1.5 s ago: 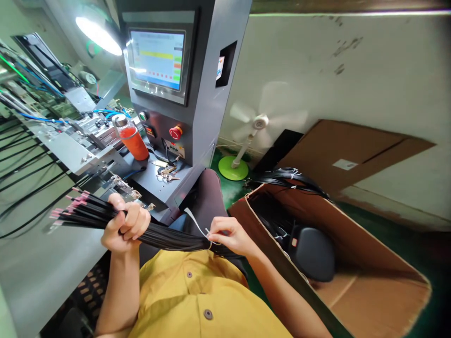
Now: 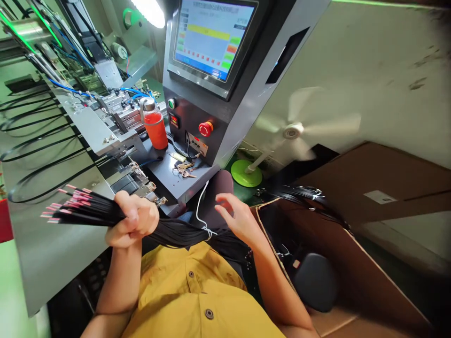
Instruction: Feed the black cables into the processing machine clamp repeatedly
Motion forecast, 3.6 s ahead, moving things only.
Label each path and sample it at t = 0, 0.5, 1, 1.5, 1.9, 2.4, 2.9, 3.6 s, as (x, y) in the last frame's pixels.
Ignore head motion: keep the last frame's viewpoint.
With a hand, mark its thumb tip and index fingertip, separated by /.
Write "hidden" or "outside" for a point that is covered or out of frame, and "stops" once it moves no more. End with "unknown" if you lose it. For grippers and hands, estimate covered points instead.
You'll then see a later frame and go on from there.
bundle of black cables: (169, 232) (170, 228) (169, 213) (175, 247) (137, 258) hidden outside outside
white tie wire: (203, 223) (205, 221) (222, 249) (304, 261) (206, 217) hidden hidden hidden
left hand: (130, 219)/(127, 223) (142, 212)/(142, 213) (141, 180)/(132, 180) (142, 188)/(136, 184) unknown
right hand: (216, 205)/(214, 200) (208, 232)/(209, 234) (234, 252)/(235, 254) (330, 214)/(335, 210) (199, 260)/(185, 237) (99, 267)/(102, 269) outside unknown

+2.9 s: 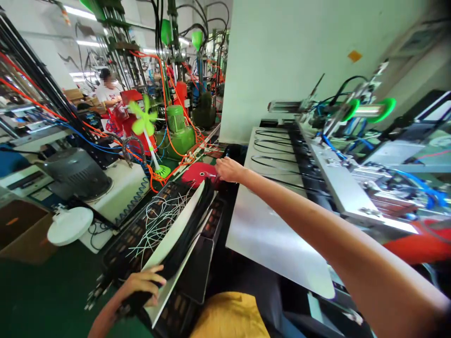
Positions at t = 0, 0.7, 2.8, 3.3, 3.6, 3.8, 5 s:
bundle of black cables: (185, 239) (176, 243) (261, 202) stops
single black cable: hidden hidden hidden (201, 182) (230, 111) (312, 150) (303, 194)
left hand: (156, 310)/(156, 311) (141, 310)/(158, 310) (131, 121)/(126, 133) (218, 135)/(211, 144) (272, 59)/(257, 71) (357, 168)/(335, 175) (425, 296)/(415, 302)
right hand: (218, 173)/(219, 169) (178, 144)/(176, 146) unknown

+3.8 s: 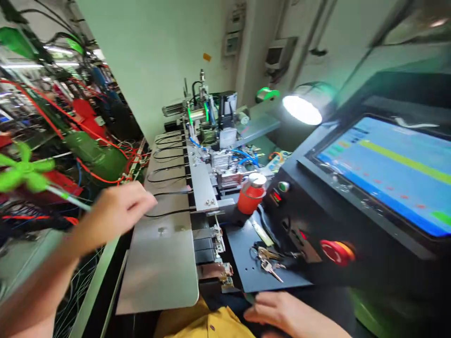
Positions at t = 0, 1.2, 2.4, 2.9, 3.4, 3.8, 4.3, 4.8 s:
single black cable: (95, 208) (149, 221) (140, 242) (138, 242) (138, 241) (141, 231) stops
left hand: (149, 198)/(148, 204) (221, 262)/(221, 268) (215, 230)/(213, 238) (215, 230)/(214, 238) (215, 230)/(214, 235) (213, 237)/(220, 233) (210, 234)/(217, 233) (208, 234)/(206, 237)
right hand: (256, 323)/(245, 326) (227, 264)/(234, 276) (248, 237)/(248, 245) (239, 235)/(240, 243) (223, 226)/(227, 239) (224, 227)/(228, 240) (228, 227)/(229, 239) (234, 235)/(225, 229)

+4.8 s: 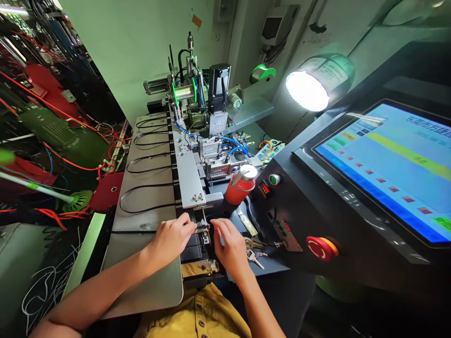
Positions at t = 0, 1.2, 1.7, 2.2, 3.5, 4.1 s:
single black cable: (116, 232) hidden hidden (101, 220) (117, 231) (117, 231)

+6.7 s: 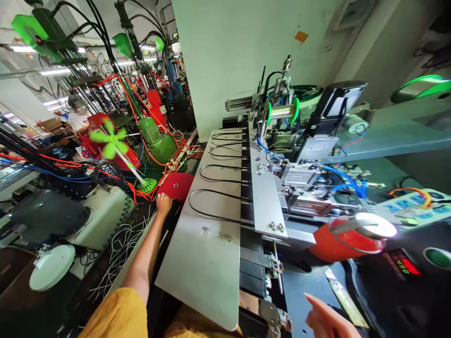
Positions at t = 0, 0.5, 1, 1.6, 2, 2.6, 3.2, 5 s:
single black cable: hidden (161, 209) (188, 237) (188, 246) (176, 238) (180, 239) (181, 238) hidden
left hand: (174, 199)/(171, 196) (166, 173)/(168, 175) (292, 285)/(297, 292) (297, 292)/(291, 304) (275, 266)/(270, 276) (271, 262)/(268, 271) (269, 268)/(278, 270) unknown

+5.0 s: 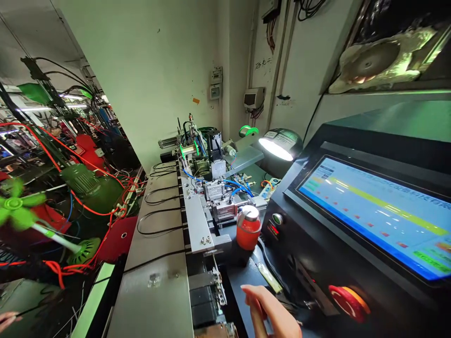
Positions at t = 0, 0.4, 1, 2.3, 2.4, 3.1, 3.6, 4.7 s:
single black cable: hidden (109, 261) (130, 286) (125, 285) stops

